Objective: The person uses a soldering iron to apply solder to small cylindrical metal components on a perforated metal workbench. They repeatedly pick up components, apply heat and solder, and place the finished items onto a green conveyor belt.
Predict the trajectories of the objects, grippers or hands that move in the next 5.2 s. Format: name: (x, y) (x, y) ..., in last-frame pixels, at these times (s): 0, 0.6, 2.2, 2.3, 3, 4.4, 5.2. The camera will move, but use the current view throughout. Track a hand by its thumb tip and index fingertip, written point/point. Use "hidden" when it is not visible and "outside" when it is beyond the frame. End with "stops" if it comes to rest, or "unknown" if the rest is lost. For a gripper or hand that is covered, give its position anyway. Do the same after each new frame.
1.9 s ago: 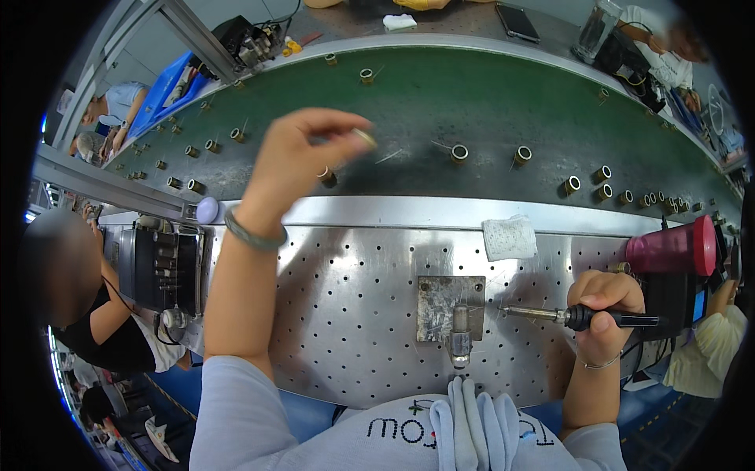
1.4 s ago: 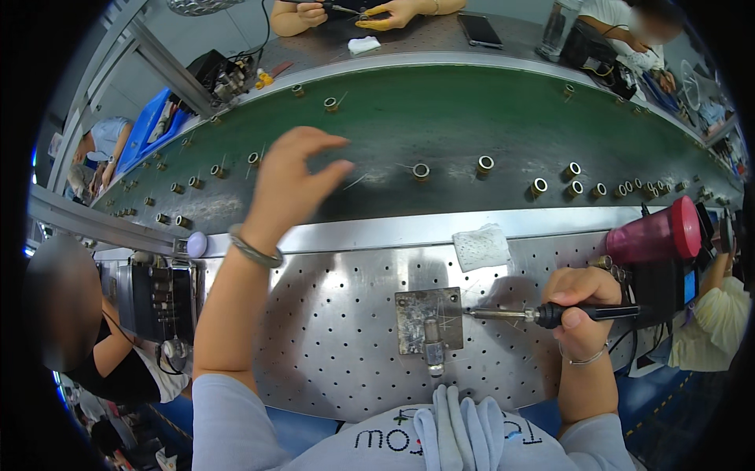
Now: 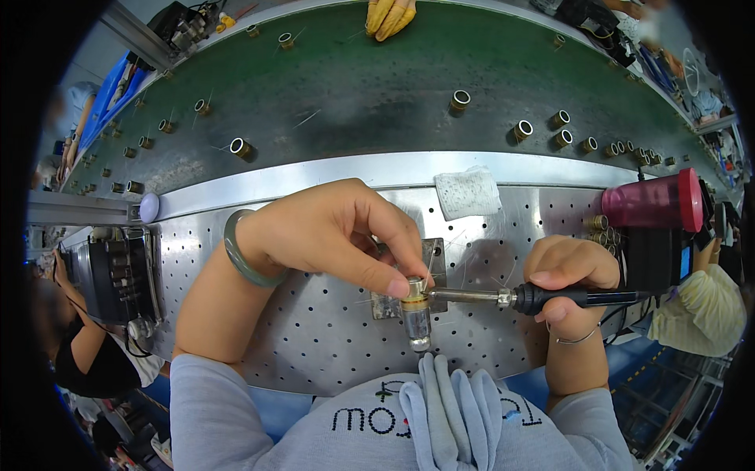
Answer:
soldering iron: (527, 299) (527, 303) (544, 295) (544, 296) (525, 304) (529, 304) (539, 294)
left hand: (396, 302)/(428, 279) (400, 306)/(431, 280) (395, 295)/(442, 245) (398, 291)/(442, 243) (395, 305)/(427, 278) stops
right hand: (534, 315)/(543, 284) (532, 319)/(543, 282) (554, 303)/(561, 278) (554, 304)/(561, 279) (528, 322)/(540, 287) (533, 314)/(545, 288) (547, 303)/(554, 279)

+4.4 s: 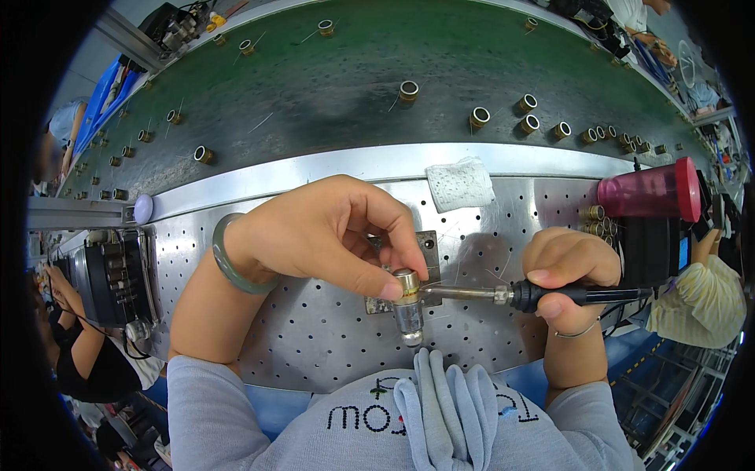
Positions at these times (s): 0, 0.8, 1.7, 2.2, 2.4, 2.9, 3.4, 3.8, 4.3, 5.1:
soldering iron: (524, 296) (534, 286) (554, 269) (555, 270) (535, 291) (523, 291) stops
small brass cylindrical component: (406, 284) (404, 284) (191, 101) stops
small brass cylindrical component: (408, 91) (408, 91) (408, 91) (416, 272) (407, 288) stops
left hand: (397, 304)/(423, 276) (392, 301)/(423, 273) (382, 107)/(388, 78) (380, 278)/(411, 250) (385, 295)/(414, 273) (395, 296)/(417, 272) stops
right hand: (528, 306)/(540, 280) (543, 294)/(549, 270) (567, 273)/(572, 254) (566, 278)/(572, 257) (546, 296)/(554, 272) (531, 301)/(540, 276) (531, 311)/(540, 274) stops

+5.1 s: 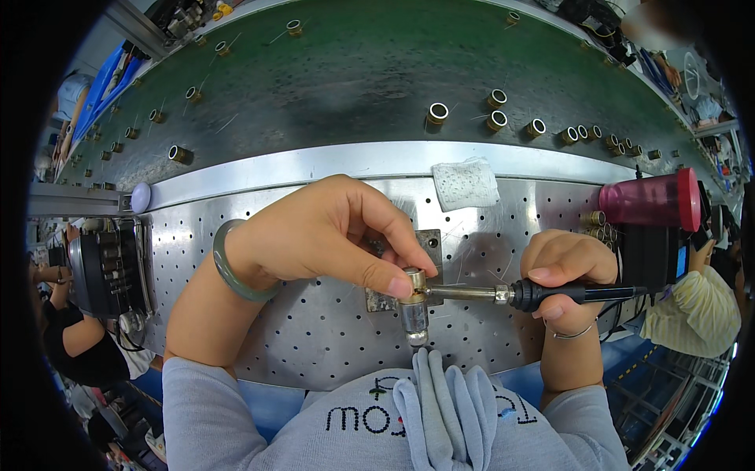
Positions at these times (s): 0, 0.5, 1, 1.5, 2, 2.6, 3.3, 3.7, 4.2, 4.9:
soldering iron: (524, 294) (522, 296) (526, 296) (524, 298) (523, 299) (526, 300) (547, 249) (541, 241) (553, 253) (550, 285)
left hand: (401, 299)/(425, 269) (402, 299)/(426, 268) (400, 299)/(428, 269) (400, 300)/(429, 269) (400, 291)/(430, 267) (398, 284)/(433, 266) (416, 276)/(446, 229) (432, 251)/(441, 232) (396, 280)/(425, 258) (407, 282)/(435, 263)
right hand: (528, 310)/(540, 275) (527, 309)/(539, 278) (533, 311)/(543, 278) (535, 313)/(544, 280) (531, 312)/(541, 281) (532, 312)/(541, 280) (578, 236)/(560, 243) (578, 223)/(551, 234) (586, 247)/(563, 241) (575, 280)/(563, 266)

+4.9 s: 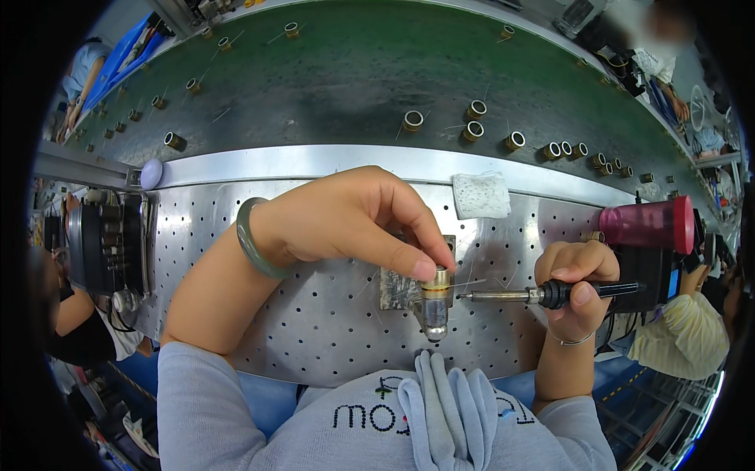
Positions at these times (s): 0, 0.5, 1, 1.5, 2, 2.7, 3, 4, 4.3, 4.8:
soldering iron: (553, 294) (538, 289) (516, 241) (518, 223) (520, 205) (523, 218) (533, 222) (548, 222) (562, 276) (536, 302)
small brass cylindrical component: (435, 283) (423, 283) (651, 215) hidden hidden hidden hidden hidden hidden hidden
small brass cylindrical component: (473, 132) (473, 132) (473, 132) (473, 132) (473, 132) (473, 132) (473, 132) (441, 185) (437, 272) (436, 283)
left hand: (424, 282)/(450, 267) (417, 271)/(433, 262) (628, 207)/(649, 191) (653, 321)/(655, 322) (638, 312)/(644, 307) (588, 389)/(577, 397) (417, 304)/(393, 312) (417, 186)/(416, 178) (408, 268)/(418, 253) (415, 288)/(429, 270)
right hand: (577, 290)/(566, 277) (557, 283)/(552, 276) (500, 232)/(499, 237) (489, 189)/(479, 198) (494, 200)/(491, 203) (512, 208)/(513, 217) (544, 213)/(546, 222) (560, 219)/(560, 222) (582, 273)/(578, 262) (545, 319)/(554, 287)

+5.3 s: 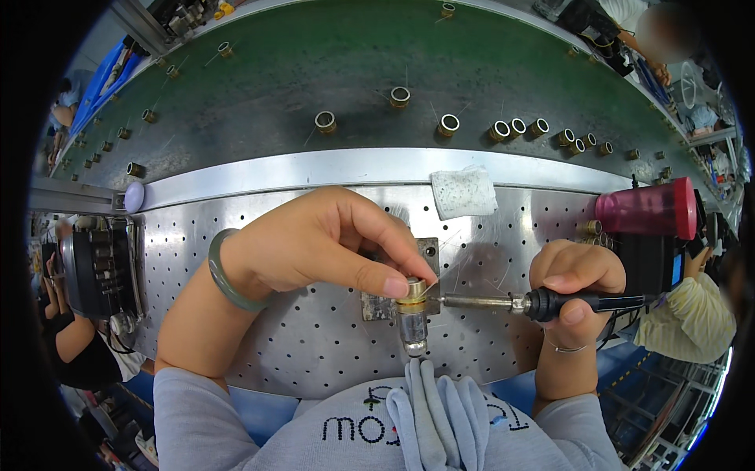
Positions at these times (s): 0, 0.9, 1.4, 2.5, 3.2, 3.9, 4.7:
small brass cylindrical component: (412, 293) (411, 290) (413, 291) (412, 291) (411, 292) (269, 180) (184, 102)
small brass cylindrical component: (400, 98) (400, 98) (400, 98) (400, 98) (400, 98) (400, 98) (410, 294)
left hand: (398, 300)/(426, 277) (405, 301)/(428, 277) (398, 309)/(428, 277) (396, 309)/(430, 278) (391, 304)/(433, 265) (231, 93)/(221, 73) (386, 302)/(422, 273)
right hand: (552, 317)/(556, 287) (534, 328)/(544, 287) (536, 331)/(545, 290) (542, 320)/(551, 287) (550, 320)/(556, 286) (558, 310)/(562, 284) (551, 310)/(556, 282)

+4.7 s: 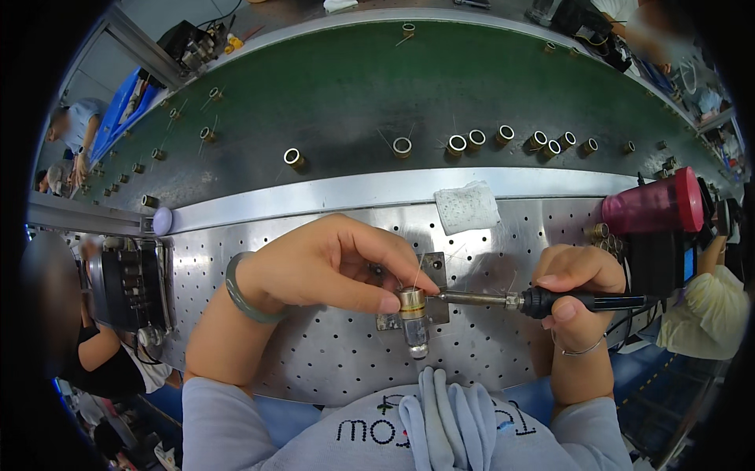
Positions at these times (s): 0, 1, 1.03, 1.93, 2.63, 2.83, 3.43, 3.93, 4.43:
left hand: (393, 311)/(426, 284) (406, 314)/(432, 287) (406, 314)/(432, 287) (409, 316)/(437, 286) (408, 316)/(437, 287) (400, 317)/(440, 273) (406, 308)/(430, 286) stops
right hand: (548, 313)/(553, 286) (535, 329)/(544, 291) (534, 330)/(543, 291) (534, 333)/(543, 293) (533, 328)/(542, 295) (554, 309)/(559, 284) (540, 320)/(546, 287) (537, 322)/(543, 287) (530, 329)/(540, 296)

